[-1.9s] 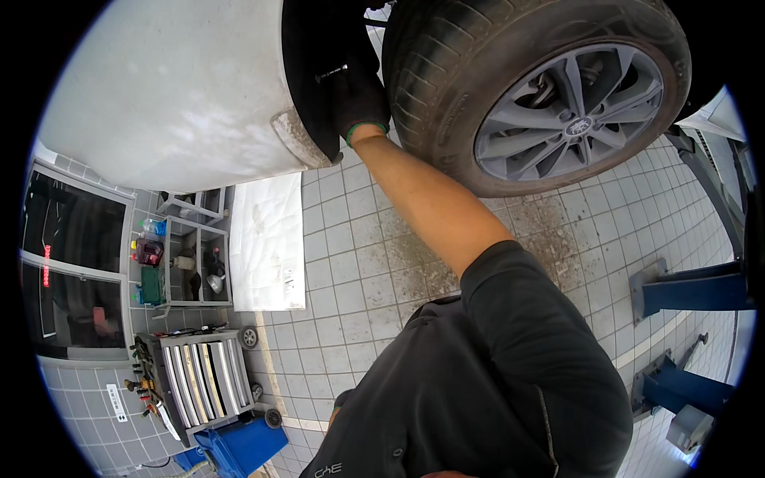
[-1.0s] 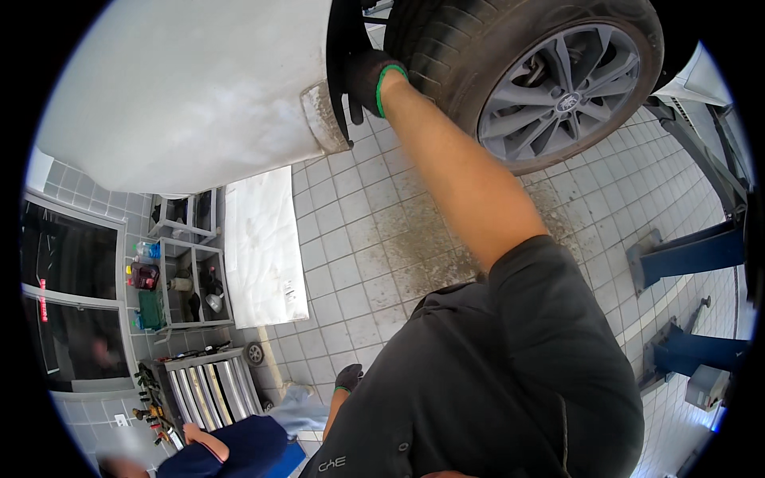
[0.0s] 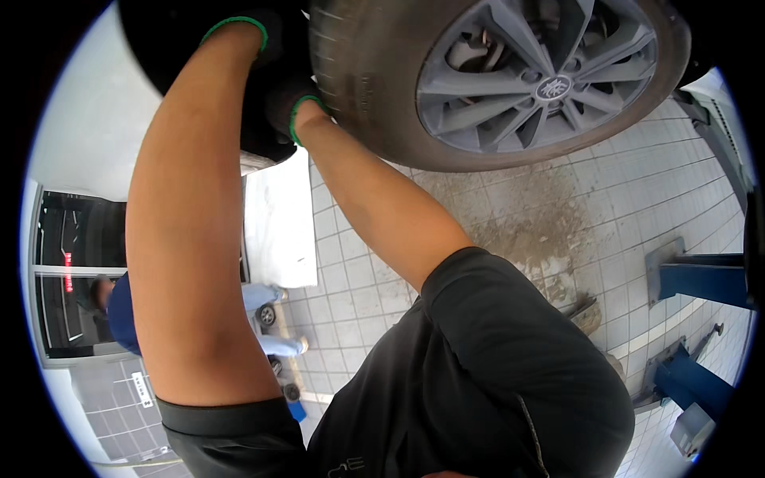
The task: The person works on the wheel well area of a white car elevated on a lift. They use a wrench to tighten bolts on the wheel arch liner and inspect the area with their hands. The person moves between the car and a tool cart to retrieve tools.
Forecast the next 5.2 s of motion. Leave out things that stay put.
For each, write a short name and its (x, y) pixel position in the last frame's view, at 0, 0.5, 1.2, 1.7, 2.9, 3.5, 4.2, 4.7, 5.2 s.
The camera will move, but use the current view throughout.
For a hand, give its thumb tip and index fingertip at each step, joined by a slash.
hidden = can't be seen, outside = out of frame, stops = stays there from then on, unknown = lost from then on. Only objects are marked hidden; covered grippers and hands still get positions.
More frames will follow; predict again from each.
black-handled ratchet wrench: hidden hidden hidden hidden hidden hidden (288, 82) (304, 88) (299, 105)
left hand: (278, 27)/(274, 32) (296, 29)/(289, 35) (302, 27)/(293, 32) (303, 26)/(295, 30) (298, 39)/(289, 42) (292, 43)/(284, 46) (286, 49)/(278, 52) (302, 40)/(294, 43) (300, 45)/(293, 47)
right hand: (276, 109)/(271, 94) (262, 105)/(261, 93) (293, 106)/(298, 89) (283, 109)/(287, 96) (274, 124)/(267, 114) (290, 102)/(292, 88) (278, 120)/(270, 102) (304, 109)/(299, 91) (296, 127)/(297, 106)

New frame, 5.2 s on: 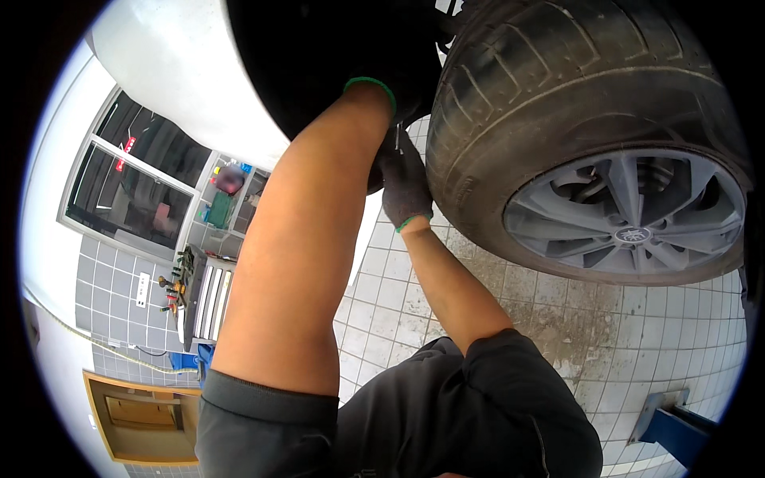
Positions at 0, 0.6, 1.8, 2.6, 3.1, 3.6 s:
black-handled ratchet wrench: (398, 140) (391, 131) hidden (408, 97) (412, 106) hidden
left hand: (418, 85)/(411, 82) (414, 83)/(409, 76) (309, 86)/(326, 59) (298, 296)/(298, 284) (310, 301)/(310, 287) (313, 303)/(314, 290)
right hand: (387, 161)/(396, 139) (369, 156)/(373, 137) (396, 104)/(402, 88) (400, 92)/(403, 80) (402, 106)/(404, 96) (410, 113)/(413, 92)

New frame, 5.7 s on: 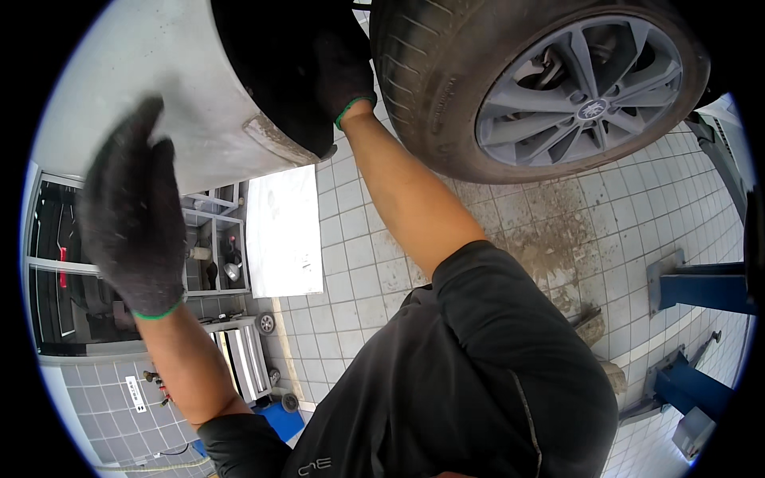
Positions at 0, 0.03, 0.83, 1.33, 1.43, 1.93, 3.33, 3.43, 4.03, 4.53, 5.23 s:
black-handled ratchet wrench: hidden hidden hidden (305, 98) (297, 92) hidden (354, 159) (365, 179) (361, 284) (273, 400) (217, 409)
small chrome socket: hidden hidden (295, 77) hidden hidden hidden (343, 192) (355, 199) (346, 281) (258, 391) (217, 414)
left hand: (142, 149)/(143, 103) (159, 168)/(157, 129) (265, 297)/(258, 288) (279, 288)/(270, 274) (281, 275)/(276, 257) (296, 40)/(284, 40) (351, 232)/(332, 199) (359, 228)/(345, 198) (336, 285)/(335, 278) (255, 392)/(258, 388) (217, 416)/(220, 415)
right hand: (298, 66)/(299, 46) (302, 65)/(304, 46) (309, 69)/(308, 67) (304, 59)/(295, 68) (308, 60)/(296, 65) (287, 83)/(286, 62) (348, 167)/(335, 159) (357, 175)/(344, 176) (345, 266)/(356, 283) (260, 391)/(267, 392) (214, 412)/(222, 411)

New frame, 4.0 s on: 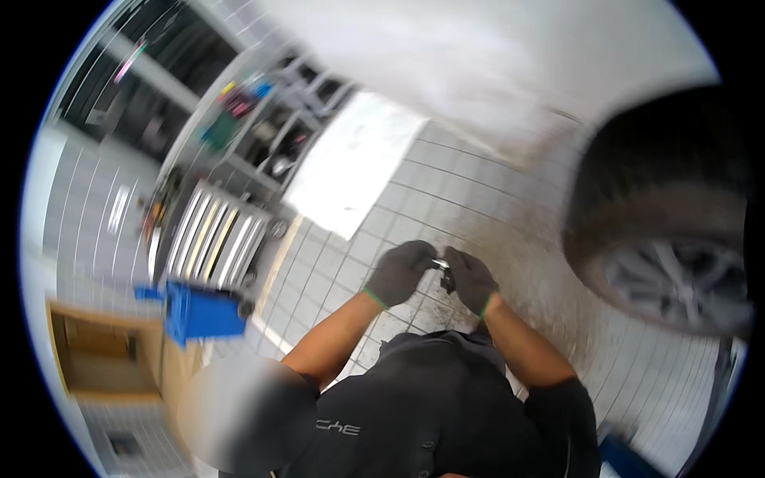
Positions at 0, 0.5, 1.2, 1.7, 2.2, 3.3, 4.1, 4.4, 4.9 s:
black-handled ratchet wrench: (446, 275) (266, 306) (195, 268) (183, 210) hidden hidden hidden hidden hidden
small chrome socket: (436, 263) (257, 287) (192, 272) (168, 252) (170, 225) (182, 164) (184, 179) (189, 191) (242, 270)
L-shaped metal wrench: hidden hidden hidden hidden (195, 147) (197, 142) (179, 169) (180, 185) (224, 267)
left hand: (428, 261)/(430, 253) (254, 287)/(260, 284) (191, 274)/(193, 275) (166, 254)/(169, 255) (169, 225)/(171, 226) (180, 168)/(180, 167) (183, 182)/(182, 178) (192, 193)/(192, 191) (243, 267)/(248, 266)
right hand: (447, 251)/(439, 269) (262, 289)/(265, 294) (191, 268)/(198, 273) (174, 212)/(180, 214) (178, 181)/(182, 180) (201, 147)/(202, 149) (185, 176)/(187, 176) (187, 193)/(188, 189) (231, 276)/(240, 263)

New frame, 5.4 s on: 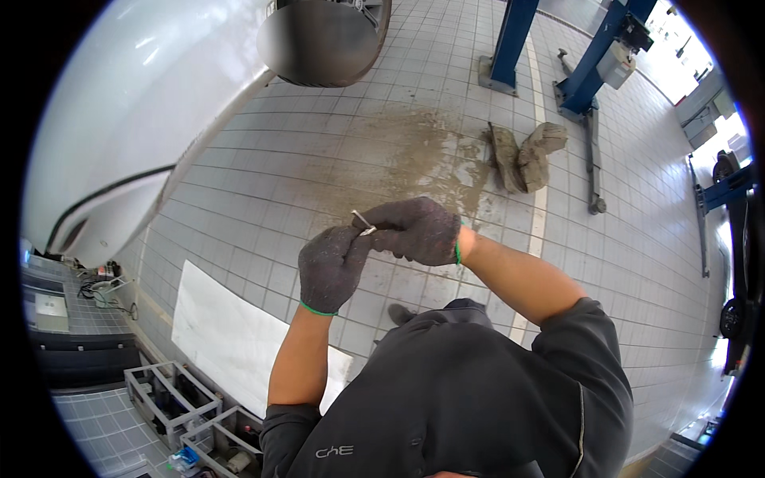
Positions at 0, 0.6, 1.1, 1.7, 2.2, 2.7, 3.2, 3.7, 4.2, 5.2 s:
small chrome socket: (366, 232) (293, 62) (223, 66) (231, 54) (235, 50) (232, 51) (230, 53) (230, 53) (232, 51) (225, 64)
L-shaped metal wrench: (362, 221) (309, 52) (238, 56) (242, 42) (248, 37) (244, 38) (243, 37) (242, 37) (240, 37) (234, 48)
left hand: (363, 239)/(360, 233) (316, 244)/(305, 245) (416, 359)/(419, 366) (452, 296)/(452, 301) (457, 314)/(458, 319) (454, 320)/(456, 324) (453, 315)/(455, 318) (442, 314)/(445, 316) (454, 315)/(457, 320) (455, 311)/(458, 317)
right hand: (379, 244)/(364, 227) (304, 64)/(297, 58) (239, 64)/(232, 60) (240, 55)/(232, 47) (244, 47)/(234, 44) (242, 46)/(233, 42) (238, 48)/(227, 45) (238, 45)/(227, 45) (240, 44)/(230, 43) (234, 59)/(224, 56)

